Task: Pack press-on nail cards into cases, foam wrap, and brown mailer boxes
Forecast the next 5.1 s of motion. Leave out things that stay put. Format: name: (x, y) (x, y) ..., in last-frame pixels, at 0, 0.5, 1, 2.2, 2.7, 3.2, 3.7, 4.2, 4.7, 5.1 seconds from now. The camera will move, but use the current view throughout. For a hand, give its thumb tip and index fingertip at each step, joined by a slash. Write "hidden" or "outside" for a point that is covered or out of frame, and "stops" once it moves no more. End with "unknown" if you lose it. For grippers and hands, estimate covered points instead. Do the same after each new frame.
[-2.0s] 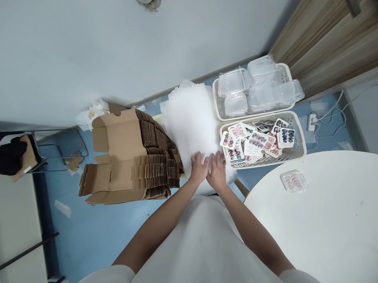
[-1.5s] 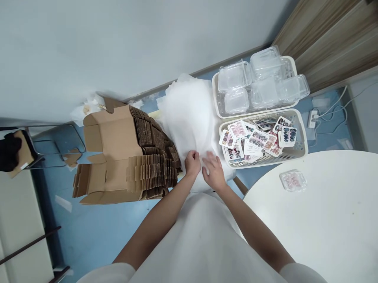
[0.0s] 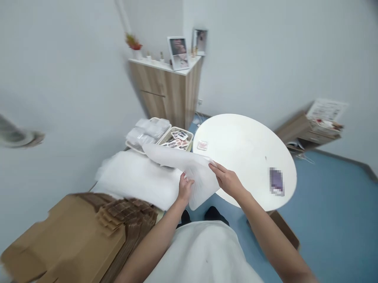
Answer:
white foam wrap sheet: (188, 167) (229, 160) (232, 161) (235, 169) (237, 159) stops
clear plastic case with pink nail card: (203, 145) (203, 145) (203, 145) (203, 145) (203, 145) (203, 145) (203, 145) (203, 145) (212, 144) (244, 165)
left hand: (193, 179)/(188, 172) (234, 158)/(232, 155) (236, 171)/(227, 166) (229, 173)/(227, 166) (228, 171)/(223, 163) (232, 179)/(230, 170) (230, 179)/(228, 169) (201, 150)/(195, 143) (205, 151)/(203, 146) (232, 172)/(233, 167)
right hand: (220, 175)/(207, 165) (269, 177)/(265, 166) (256, 172)/(255, 166) (252, 157)/(252, 155) (239, 181)/(243, 172) (243, 182)/(244, 172) (242, 182)/(244, 173) (210, 153)/(211, 148) (215, 152)/(215, 146) (246, 178)/(244, 172)

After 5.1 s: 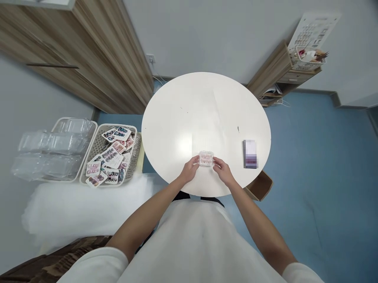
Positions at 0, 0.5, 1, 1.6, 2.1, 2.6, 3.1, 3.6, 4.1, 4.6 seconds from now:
white foam wrap sheet: (207, 138) (207, 138) (207, 138) (207, 143) (207, 150) (206, 144) (206, 144) (205, 144) (204, 157) (203, 153)
clear plastic case with pink nail card: (206, 159) (221, 169) (223, 171) (224, 183) (224, 183) (224, 183) (224, 183) (220, 181) hidden hidden
left hand: (198, 165)/(199, 156) (205, 171)/(204, 162) (205, 172)/(204, 162) (202, 189)/(203, 177) (190, 187)/(197, 183) (189, 172)/(191, 176) (191, 172)/(191, 172) (201, 182)/(205, 173) (206, 186)/(205, 181) (198, 172)/(198, 166)
right hand: (215, 167)/(213, 157) (220, 173)/(215, 163) (218, 173)/(214, 161) (222, 180)/(220, 181) (226, 187)/(223, 184) (225, 171)/(226, 177) (223, 171)/(222, 173) (212, 179)/(211, 174) (212, 187)/(211, 182) (211, 171)/(209, 168)

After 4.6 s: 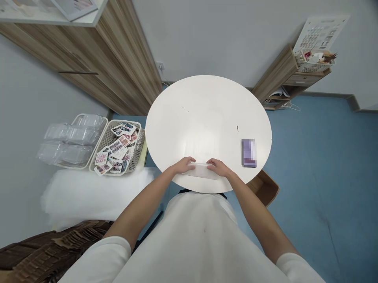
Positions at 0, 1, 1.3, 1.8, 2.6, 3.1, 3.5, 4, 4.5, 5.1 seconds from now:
white foam wrap sheet: (202, 151) (201, 150) (202, 153) (201, 148) (202, 146) (202, 153) (201, 152) (202, 153) (202, 164) (199, 156)
left hand: (195, 167)/(196, 163) (197, 176)/(201, 165) (199, 175)/(201, 168) (191, 157)/(189, 160) (198, 167)/(201, 154) (198, 169)/(198, 165) (189, 156)/(185, 160) (200, 168)/(201, 155) (201, 179)/(202, 172) (189, 157)/(189, 158)
right hand: (208, 167)/(207, 165) (205, 178)/(204, 168) (206, 175)/(205, 168) (209, 157)/(209, 156) (206, 166)/(202, 157) (206, 169)/(206, 167) (214, 158)/(214, 158) (209, 169)/(207, 158) (209, 180)/(206, 172) (211, 155)/(209, 155)

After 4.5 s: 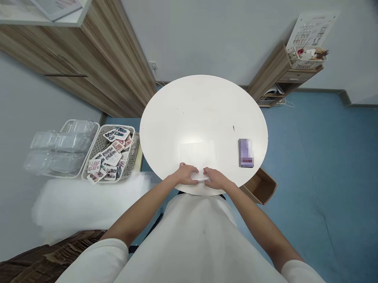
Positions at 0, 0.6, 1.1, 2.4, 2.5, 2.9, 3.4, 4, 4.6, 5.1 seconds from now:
white foam wrap sheet: (198, 167) (196, 158) (198, 158) (201, 157) (201, 157) (195, 158) (194, 160) (197, 156) (197, 157) (199, 164)
left hand: (198, 182)/(199, 174) (186, 159)/(185, 160) (199, 170)/(199, 163) (207, 177)/(211, 167) (206, 177)/(210, 167) (192, 172)/(184, 162) (187, 166)/(186, 165) (200, 167)/(201, 168) (197, 172)/(200, 163) (195, 181)/(200, 168)
right hand: (207, 182)/(204, 175) (207, 157)/(206, 157) (210, 162)/(217, 153) (214, 163)/(210, 160) (214, 164)/(212, 157) (204, 169)/(203, 158) (201, 170)/(199, 161) (200, 169)/(199, 161) (201, 176)/(196, 160) (201, 180)/(196, 169)

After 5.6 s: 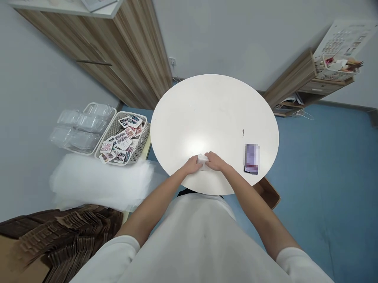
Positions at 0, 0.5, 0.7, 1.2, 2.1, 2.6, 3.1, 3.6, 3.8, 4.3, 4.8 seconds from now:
white foam wrap sheet: (203, 160) (204, 159) (203, 160) (179, 150) (159, 133) stops
flat brown cardboard mailer box: hidden outside outside outside outside outside outside outside outside (33, 260) (27, 262)
left hand: (201, 165)/(201, 163) (198, 162)/(192, 157) (198, 164)/(196, 161) (176, 158)/(173, 152) (155, 142)/(153, 135) (154, 144)/(150, 137) (152, 178)/(153, 173) (102, 237)/(86, 227) outside outside outside
right hand: (207, 162)/(204, 160) (208, 170)/(209, 160) (205, 172)/(206, 162) (181, 162)/(184, 151) (164, 146)/(164, 135) (166, 146)/(167, 135) (175, 163)/(173, 158) (143, 191)/(143, 187) (107, 220)/(106, 214) (18, 278)/(21, 269) outside/(1, 261)

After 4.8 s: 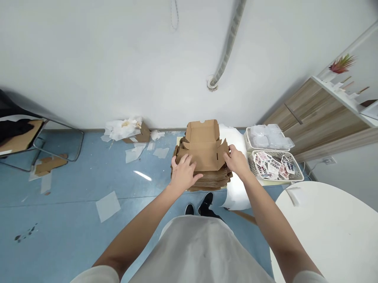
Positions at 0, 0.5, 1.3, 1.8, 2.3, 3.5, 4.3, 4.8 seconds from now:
flat brown cardboard mailer box: (202, 149) (202, 145) (207, 146) (247, 168) (314, 253) (304, 262) (300, 261) (312, 265)
left hand: (202, 174)/(198, 165) (199, 167)/(203, 164) (195, 172)/(183, 148) (218, 176)/(216, 173) (292, 235)/(285, 234) (298, 242)/(296, 234) (293, 259)/(297, 267) (307, 267)/(334, 272)
right hand: (226, 152)/(227, 152) (220, 171)/(220, 168) (234, 154)/(234, 140) (294, 208)/(291, 194) outside outside outside outside

